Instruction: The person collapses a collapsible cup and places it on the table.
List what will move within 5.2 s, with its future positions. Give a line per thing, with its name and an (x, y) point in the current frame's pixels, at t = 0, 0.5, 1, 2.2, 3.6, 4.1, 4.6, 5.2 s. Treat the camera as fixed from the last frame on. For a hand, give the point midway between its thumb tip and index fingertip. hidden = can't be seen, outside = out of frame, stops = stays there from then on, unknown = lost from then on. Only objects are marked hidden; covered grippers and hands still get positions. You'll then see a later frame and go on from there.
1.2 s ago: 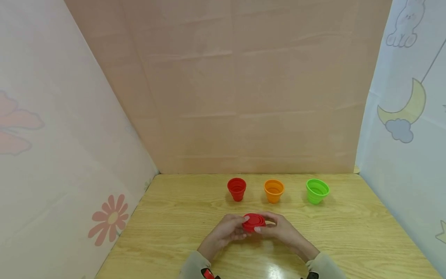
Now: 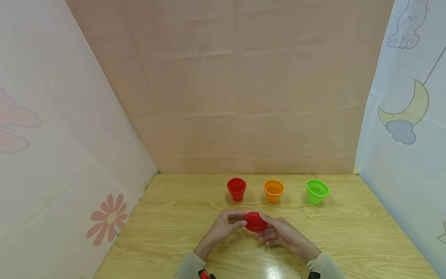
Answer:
red collapsible cup: (255, 222) (253, 221) (252, 223) (248, 224) (203, 202) (201, 196) stops
left hand: (252, 221) (250, 221) (249, 223) (244, 225) (198, 204) (196, 198) stops
right hand: (262, 225) (263, 227) (264, 227) (260, 225) (212, 203) (209, 197) stops

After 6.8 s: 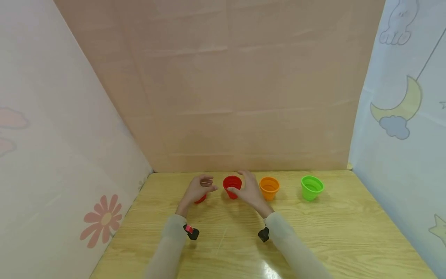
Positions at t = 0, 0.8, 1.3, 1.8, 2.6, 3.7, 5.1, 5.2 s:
red collapsible cup: (232, 187) (232, 187) (233, 189) (238, 196) (254, 211) (253, 217) stops
left hand: (218, 184) (231, 188) (233, 191) (238, 198) (253, 214) (255, 216) (250, 213) (249, 212)
right hand: (235, 181) (238, 190) (238, 192) (245, 199) (263, 216) (264, 217) (264, 213) (264, 214)

